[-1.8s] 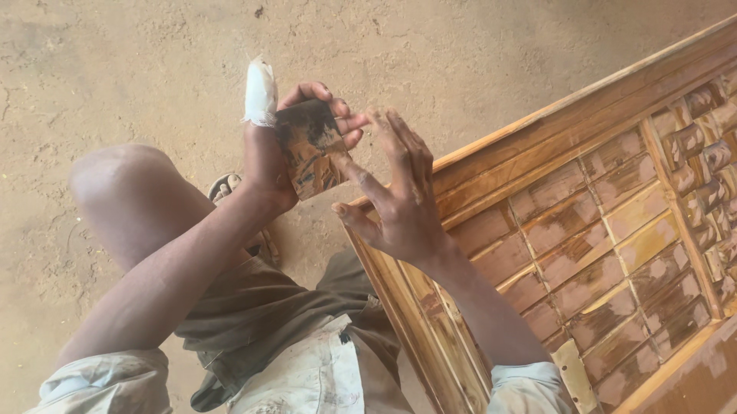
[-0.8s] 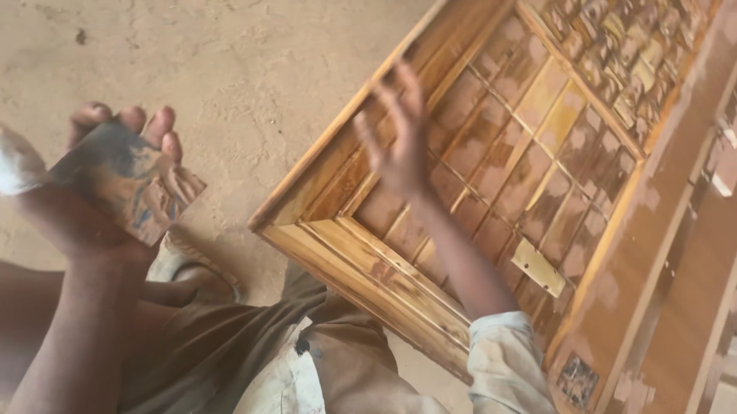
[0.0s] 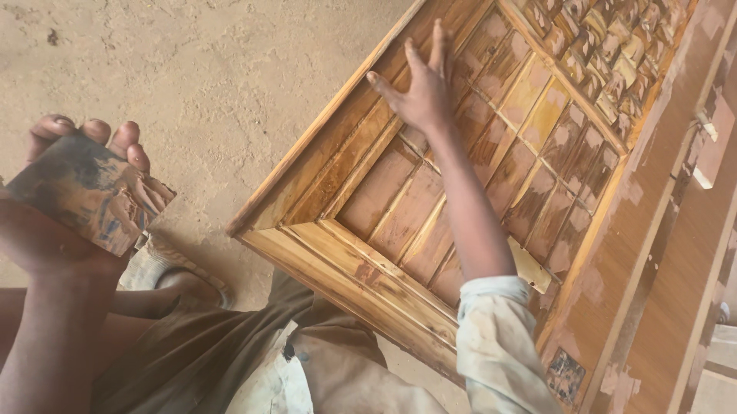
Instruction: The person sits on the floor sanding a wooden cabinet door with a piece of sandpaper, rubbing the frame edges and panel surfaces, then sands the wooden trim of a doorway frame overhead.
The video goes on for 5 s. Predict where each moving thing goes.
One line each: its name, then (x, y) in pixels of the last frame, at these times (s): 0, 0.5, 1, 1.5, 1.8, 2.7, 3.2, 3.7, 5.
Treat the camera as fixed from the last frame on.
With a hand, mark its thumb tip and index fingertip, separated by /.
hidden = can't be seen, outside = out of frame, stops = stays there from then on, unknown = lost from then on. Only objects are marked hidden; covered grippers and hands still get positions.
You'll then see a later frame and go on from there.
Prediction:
square metal scraper with brown putty: (92, 192) (87, 192) (85, 200) (88, 202) (84, 203) (91, 190) (90, 194) (107, 179) (103, 186)
left hand: outside/(69, 163) (10, 155)/(56, 163) (26, 165)/(51, 172) (39, 171)/(53, 174) (29, 163)/(50, 171) (15, 154)/(68, 159) outside/(69, 163) outside/(89, 138) (20, 144)/(83, 154)
right hand: (373, 77)/(407, 42) (366, 105)/(381, 83) (427, 67)/(419, 34) (438, 82)/(406, 66) (435, 66)/(409, 40) (438, 61)/(405, 50) (441, 52)/(417, 36) (429, 56)/(394, 42) (428, 61)/(423, 26)

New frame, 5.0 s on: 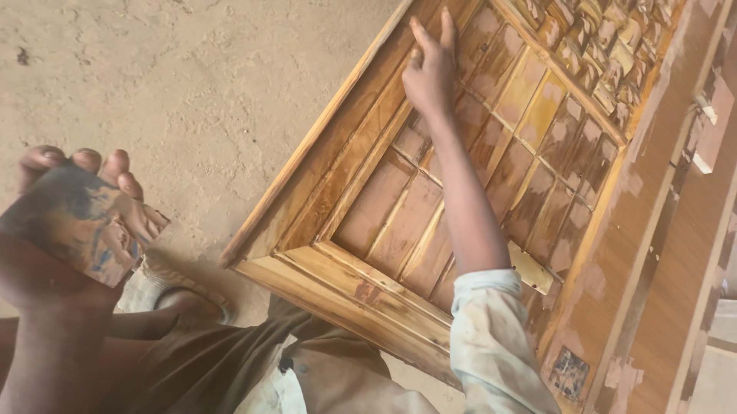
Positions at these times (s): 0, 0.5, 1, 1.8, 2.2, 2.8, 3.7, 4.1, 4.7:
square metal scraper with brown putty: (84, 222) (77, 223) (71, 229) (155, 183) (140, 184) (161, 200) (84, 233) (88, 230) (81, 239)
left hand: outside/(59, 191) (10, 181)/(40, 193) outside/(41, 200) (36, 123)/(131, 130) (17, 117)/(112, 131) (55, 138)/(150, 148) (31, 189)/(60, 198) (36, 180)/(67, 193) (32, 199)/(54, 209)
right hand: (419, 57)/(412, 21) (434, 61)/(407, 21) (430, 54)/(397, 34) (229, 224)/(193, 177) (252, 243)/(221, 217) (246, 249)/(205, 217) (425, 23)/outside (446, 51)/(414, 16) (433, 45)/(411, 21)

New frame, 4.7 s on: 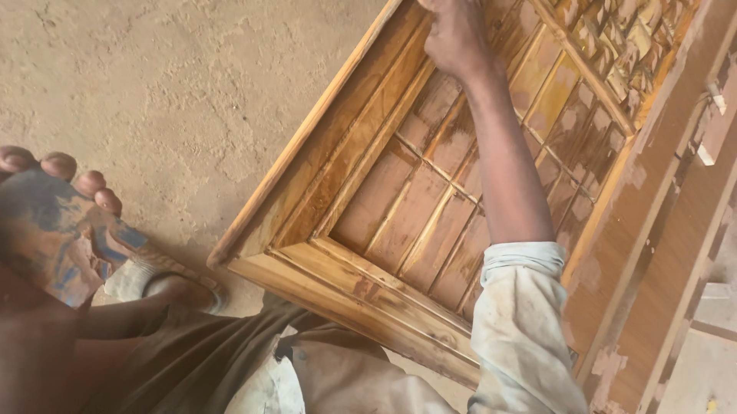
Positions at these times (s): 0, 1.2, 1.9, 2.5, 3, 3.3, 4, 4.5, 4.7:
square metal scraper with brown putty: (60, 235) (99, 218) outside outside outside outside outside outside outside
left hand: (0, 191)/(27, 203) outside/(35, 156) outside/(22, 176) outside outside outside outside outside outside
right hand: (443, 25)/outside outside (450, 17)/(465, 1) (250, 379)/(262, 351) (305, 133)/(341, 82) (375, 74)/(397, 16) (394, 58)/(383, 5) (387, 59)/(376, 11) (383, 76)/(368, 38)

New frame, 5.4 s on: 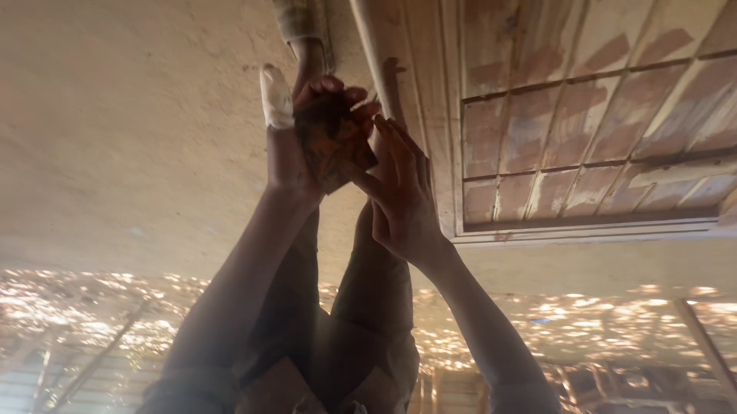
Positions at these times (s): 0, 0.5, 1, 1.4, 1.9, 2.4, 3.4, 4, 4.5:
square metal scraper with brown putty: (334, 141) (295, 181) (313, 191) (315, 147) (326, 132) (313, 155) (266, 135) (266, 145) (268, 150)
left hand: (264, 80)/(330, 93) (235, 133)/(289, 138) (258, 141)/(308, 147) (250, 96)/(306, 101) (267, 59)/(334, 86) (258, 88)/(319, 101) (174, 78)/(258, 82) (185, 88)/(260, 99) (212, 95)/(264, 101)
right hand: (379, 185)/(344, 165) (399, 122)/(398, 83) (404, 115)/(394, 87) (409, 107)/(391, 93) (360, 173)/(342, 133) (342, 193)/(328, 171) (360, 150)/(397, 102) (380, 154)/(403, 130) (375, 122)/(392, 87)

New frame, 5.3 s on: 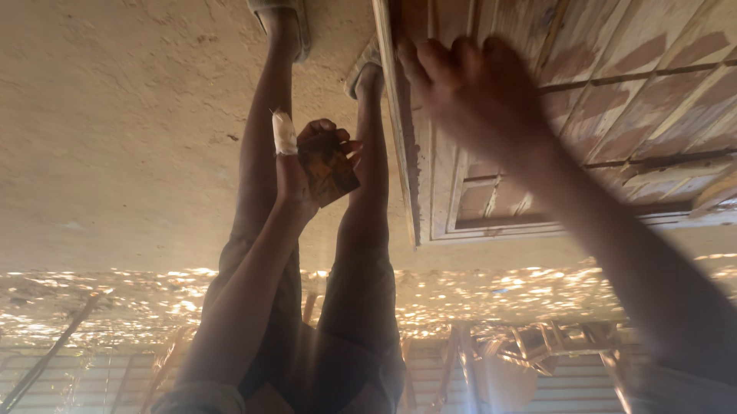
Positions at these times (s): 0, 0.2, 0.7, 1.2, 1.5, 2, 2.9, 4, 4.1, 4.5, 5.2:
square metal scraper with brown putty: (327, 169) (330, 167) (329, 168) (326, 161) stops
left hand: (287, 118)/(327, 131) (295, 117)/(330, 128) (286, 119)/(327, 128) (273, 116)/(323, 114) (274, 114)/(330, 104) (276, 110)/(336, 109) (281, 109)/(329, 103) (280, 114)/(322, 107) (276, 111)/(324, 105) (277, 111)/(335, 112) (272, 107)/(342, 112)
right hand: (429, 71)/(402, 27) (451, 51)/(417, 3) (447, 72)/(410, 42) (428, 85)/(408, 53) (383, 178)/(372, 140) (355, 223)/(340, 195) (442, 95)/(405, 71) (437, 153)/(399, 141) (409, 192)/(377, 174) (352, 212)/(367, 159) (341, 213)/(354, 151)

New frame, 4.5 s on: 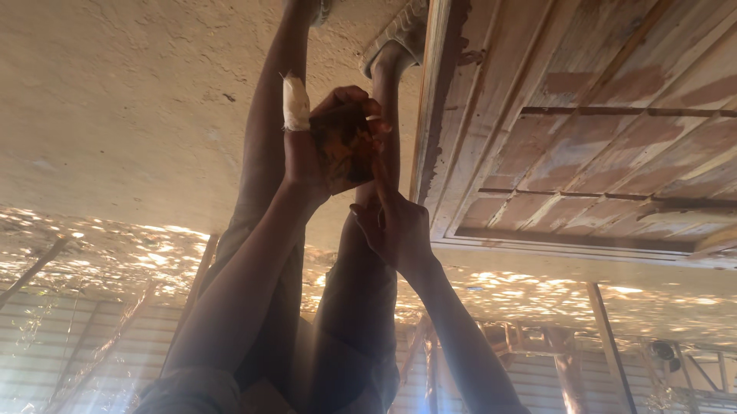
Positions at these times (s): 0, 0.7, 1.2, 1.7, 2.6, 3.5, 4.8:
square metal scraper with brown putty: (343, 147) (338, 148) (332, 144) (312, 141) (310, 136) (324, 132) (274, 199)
left hand: (292, 87)/(357, 99) (287, 82)/(365, 101) (273, 80)/(345, 101) (242, 79)/(316, 96) (243, 73)/(312, 92) (253, 71)/(321, 81) (143, 120)/(302, 148)
right hand: (355, 208)/(381, 154) (345, 209)/(369, 145) (335, 228)/(325, 194) (377, 121)/(453, 86) (404, 156)/(407, 97) (482, 54)/(447, 22) (350, 264)/(366, 230)

